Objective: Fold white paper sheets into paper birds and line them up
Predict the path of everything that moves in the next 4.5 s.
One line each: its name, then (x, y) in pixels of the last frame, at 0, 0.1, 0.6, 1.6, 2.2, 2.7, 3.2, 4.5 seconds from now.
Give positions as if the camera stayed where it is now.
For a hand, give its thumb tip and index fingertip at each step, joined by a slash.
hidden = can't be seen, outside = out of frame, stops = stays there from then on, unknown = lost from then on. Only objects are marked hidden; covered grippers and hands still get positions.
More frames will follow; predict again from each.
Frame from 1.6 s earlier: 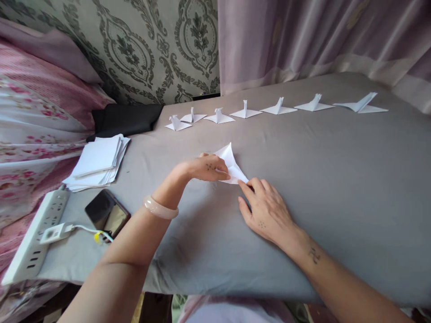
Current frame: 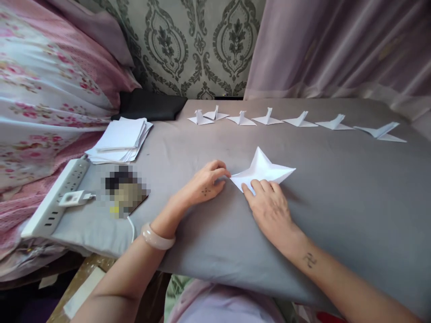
partly folded white paper bird: (261, 172) (262, 172) (260, 168) (257, 163) (257, 162) (257, 162) (255, 165) (255, 165)
left hand: (222, 181)/(231, 177) (222, 181)/(229, 180) (234, 184)/(236, 186) (232, 184)/(231, 179) (229, 188)/(235, 187) (245, 196)/(235, 196) (255, 202)/(244, 189) (253, 200)/(252, 184)
right hand: (254, 196)/(245, 187) (253, 196)/(244, 187) (253, 189)/(254, 194) (250, 177)/(254, 185) (252, 177)/(255, 185) (250, 178)/(253, 184) (248, 177)/(257, 182) (248, 172)/(249, 179)

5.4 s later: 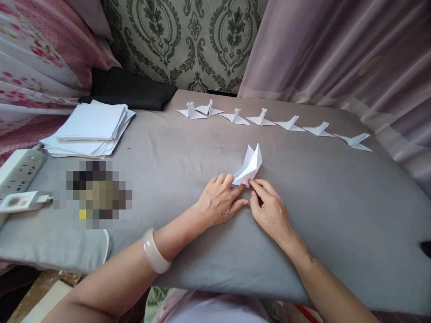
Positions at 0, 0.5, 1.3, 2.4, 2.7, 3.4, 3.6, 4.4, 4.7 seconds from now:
left hand: (249, 204)/(243, 186) (234, 186)/(236, 180) (227, 180)/(231, 180) (223, 183)/(231, 180) (229, 179)/(230, 183) (229, 181)/(229, 186) (228, 182)/(228, 186) (222, 179)/(227, 179) (222, 184)/(227, 182)
right hand: (255, 194)/(246, 180) (254, 201)/(247, 183) (254, 200)/(247, 184) (249, 200)/(244, 183) (249, 199)/(243, 183) (246, 199)/(239, 184) (244, 199)/(239, 184) (240, 198)/(235, 183) (240, 198)/(235, 184)

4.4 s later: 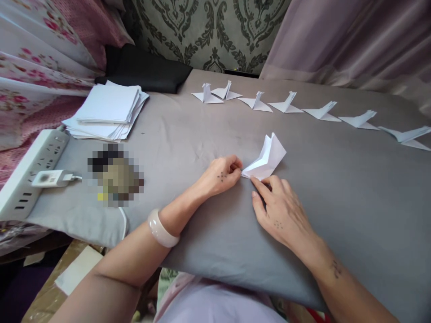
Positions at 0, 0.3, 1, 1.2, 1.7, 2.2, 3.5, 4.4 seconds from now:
partly folded white paper bird: (267, 159) (266, 158) (266, 159) (266, 160) (266, 159) (265, 158) (315, 157) (300, 183)
left hand: (238, 172)/(243, 172) (237, 177)/(243, 176) (238, 177)/(242, 178) (237, 178)/(241, 179) (232, 172)/(235, 174) (230, 168)/(233, 171) (289, 159)/(276, 148) (301, 173)/(303, 181)
right hand: (256, 194)/(251, 177) (257, 193)/(251, 178) (256, 194)/(249, 175) (255, 194)/(248, 177) (253, 193)/(245, 177) (241, 194)/(239, 176) (321, 181)/(310, 183) (303, 193)/(302, 195)

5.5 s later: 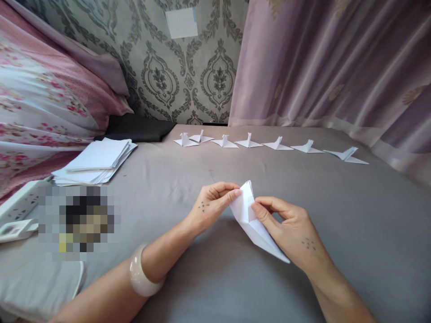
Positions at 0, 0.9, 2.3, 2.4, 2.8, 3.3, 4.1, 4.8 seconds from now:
partly folded white paper bird: (251, 216) (252, 220) (242, 211) (245, 216) (249, 217) (249, 206) (248, 200) (252, 198)
left hand: (242, 191)/(243, 194) (246, 200)/(252, 198) (240, 194)/(243, 192) (245, 201)/(249, 201) (252, 210)/(252, 205) (246, 198)/(246, 197) (247, 200)/(244, 194) (245, 211)/(250, 209)
right hand: (254, 206)/(250, 206) (256, 204)/(254, 203) (254, 216)/(251, 219) (254, 214)/(254, 212) (255, 208)/(263, 198) (268, 201)/(262, 194) (255, 209)/(256, 201) (257, 215)/(262, 205)

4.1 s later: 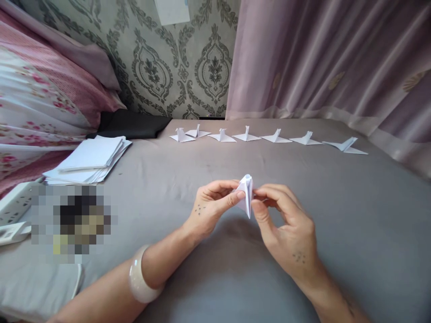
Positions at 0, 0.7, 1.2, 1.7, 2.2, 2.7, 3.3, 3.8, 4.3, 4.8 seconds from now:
partly folded white paper bird: (246, 195) (251, 193) (250, 194) (247, 189) (246, 187) (248, 190) (250, 191) (246, 194) (240, 188) (238, 187)
left hand: (245, 196)/(242, 189) (243, 207)/(248, 204) (243, 206)/(253, 206) (241, 196)/(235, 191) (245, 194)/(235, 180) (246, 200)/(242, 187) (245, 197)/(242, 186) (247, 199)/(241, 188) (242, 192)/(231, 185) (231, 184)/(220, 177)
right hand: (254, 204)/(255, 196) (256, 210)/(260, 201) (256, 210)/(253, 206) (255, 209)/(256, 188) (252, 208)/(249, 188) (255, 203)/(256, 197) (259, 200)/(256, 196) (256, 199)/(247, 194) (249, 205)/(246, 199) (250, 208)/(258, 196)

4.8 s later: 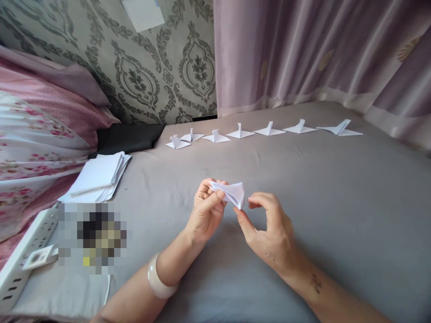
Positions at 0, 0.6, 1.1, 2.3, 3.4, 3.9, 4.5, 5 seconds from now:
partly folded white paper bird: (230, 193) (230, 193) (226, 189) (234, 197) (236, 190) (237, 191) (241, 185) (242, 193)
left hand: (223, 192)/(213, 185) (223, 188)/(217, 185) (218, 182)/(211, 182) (229, 192)/(220, 186) (246, 201)/(244, 208) (243, 200)/(241, 211) (240, 201)/(232, 193) (232, 202)/(230, 202)
right hand: (244, 210)/(248, 201) (244, 210)/(239, 194) (245, 208)/(240, 205) (240, 201)/(245, 186) (243, 194)/(248, 190) (241, 198)/(243, 204) (244, 197)/(241, 198) (244, 201)/(242, 199)

